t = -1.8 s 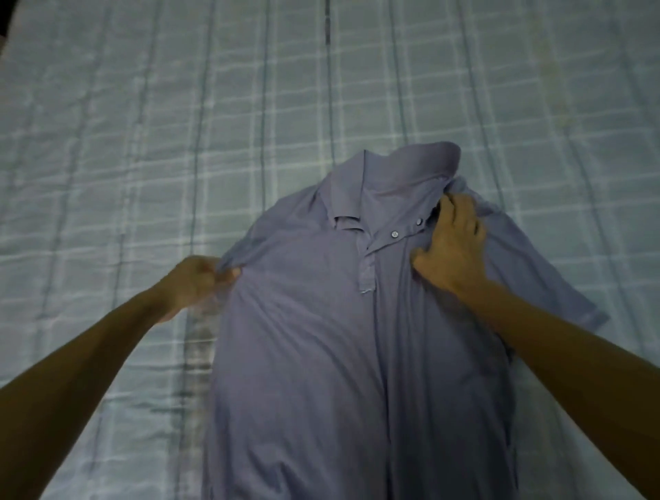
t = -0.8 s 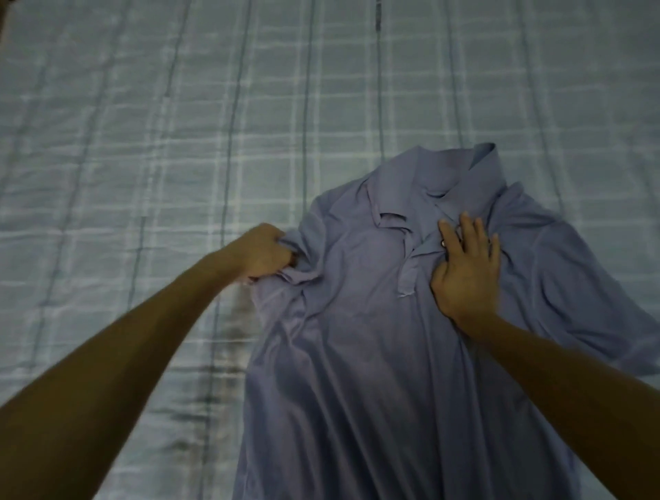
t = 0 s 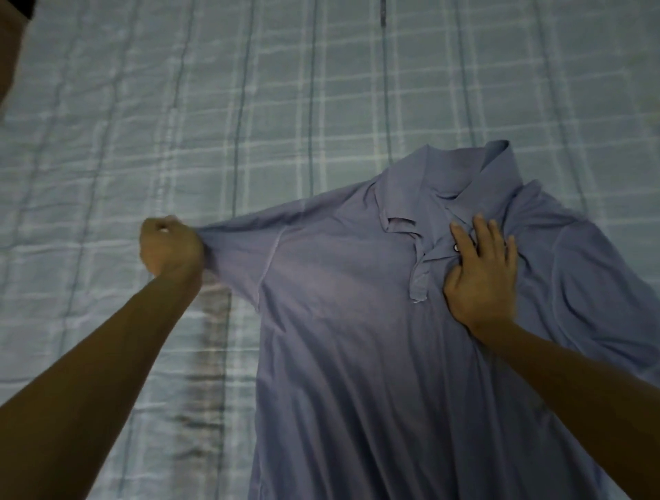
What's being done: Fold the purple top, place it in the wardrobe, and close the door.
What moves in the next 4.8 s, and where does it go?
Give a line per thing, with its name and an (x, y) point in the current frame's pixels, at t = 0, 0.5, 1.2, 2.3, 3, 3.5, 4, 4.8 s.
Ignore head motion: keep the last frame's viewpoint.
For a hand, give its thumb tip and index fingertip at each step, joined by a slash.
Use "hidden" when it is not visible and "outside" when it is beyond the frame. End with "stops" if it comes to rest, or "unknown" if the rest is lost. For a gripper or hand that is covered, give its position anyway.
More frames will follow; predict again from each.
purple polo shirt: (418, 356) (410, 355) (412, 336) (413, 387) (416, 458) outside (413, 457) (445, 434)
left hand: (167, 217)/(172, 224) (371, 195)/(361, 171) (377, 183)/(358, 156) outside outside outside (495, 437)/(488, 388) (564, 349)/(548, 309)
right hand: (463, 264)/(460, 225) (500, 227)/(496, 201) (501, 209)/(531, 178) outside outside outside outside outside

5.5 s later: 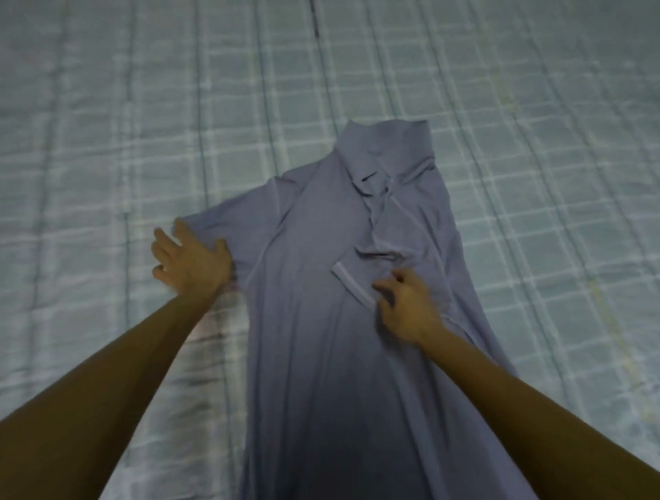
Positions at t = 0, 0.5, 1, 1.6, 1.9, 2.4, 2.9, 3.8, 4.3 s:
purple polo shirt: (366, 356) (390, 347) (389, 357) (412, 349) (425, 364) (394, 358) (394, 356) (413, 390) (398, 350)
left hand: (219, 240)/(176, 222) (426, 256)/(424, 233) (340, 372)/(326, 335) outside outside outside outside outside/(403, 481) outside
right hand: (380, 300)/(377, 289) (451, 273)/(443, 269) (427, 324)/(421, 313) (476, 490)/(480, 457) outside/(552, 498) outside outside outside/(486, 483) outside

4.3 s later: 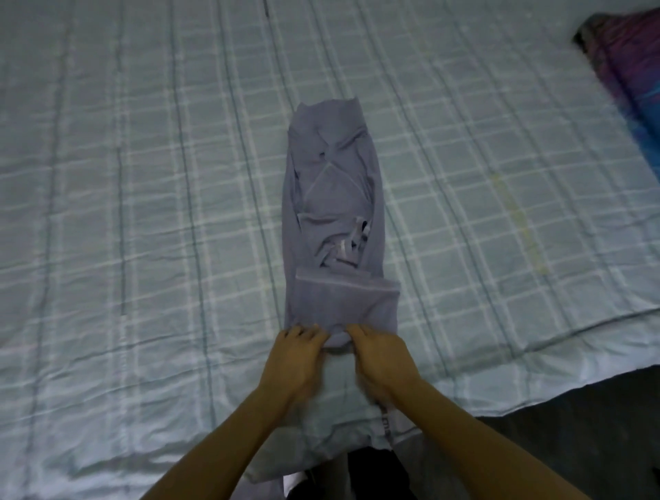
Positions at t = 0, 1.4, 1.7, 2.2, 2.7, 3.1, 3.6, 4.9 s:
purple polo shirt: (335, 232) (345, 314) (330, 255) (334, 255) (324, 235) (164, 160) hidden hidden
left hand: (317, 352)/(333, 339) (328, 344)/(316, 345) (312, 244)/(302, 221) (346, 290)/(331, 239) (313, 243)/(315, 224) (114, 205)/(116, 99) unknown
right hand: (357, 347)/(344, 330) (372, 344)/(376, 338) (359, 261)/(361, 234) (337, 289)/(343, 242) (340, 256)/(335, 228) (231, 200)/(174, 125) unknown

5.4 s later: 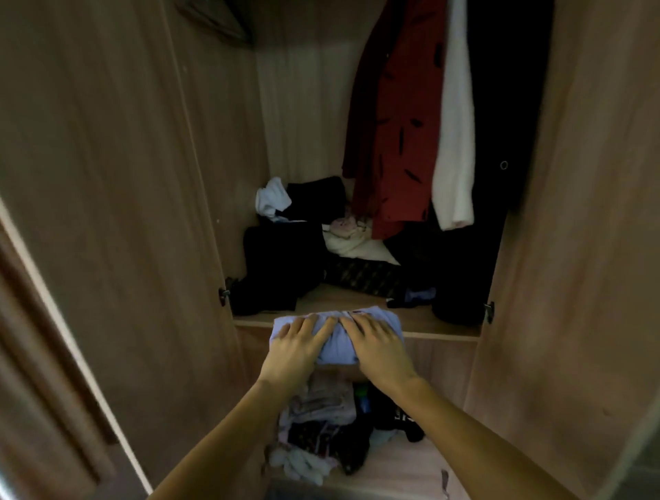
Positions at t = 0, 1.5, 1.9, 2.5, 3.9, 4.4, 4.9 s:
purple polo shirt: (336, 334) (342, 303) (351, 309) stops
light wooden wardrobe door: (124, 247) (124, 247) (124, 247) (124, 247) (213, 242) (263, 211) (270, 209)
left hand: (305, 365)/(327, 322) (338, 321)/(337, 310) (330, 315)/(323, 304) (236, 355)/(231, 341) (233, 334)/(220, 282) (320, 295)/(319, 253) (336, 271)/(337, 234)
right hand: (355, 359)/(346, 325) (355, 314)/(357, 301) (355, 310)/(357, 308) (262, 334)/(264, 325) (253, 324)/(259, 315) (341, 275)/(342, 267) (346, 258)/(344, 254)

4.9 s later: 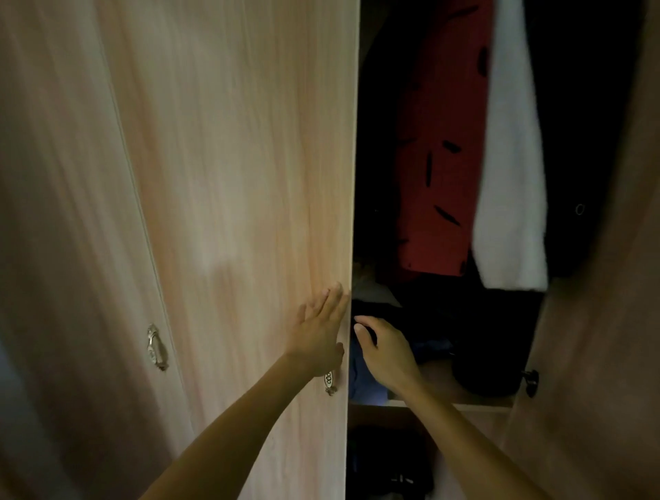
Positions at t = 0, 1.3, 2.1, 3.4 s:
light wooden wardrobe door: (251, 247) (279, 331) stops
light wooden wardrobe door: (614, 304) (614, 304) outside (467, 274)
left hand: (343, 339)/(344, 288) (481, 493)/(468, 471) outside (335, 329)/(336, 313)
right hand: (358, 324)/(353, 315) outside/(519, 483) outside (345, 342)/(363, 302)

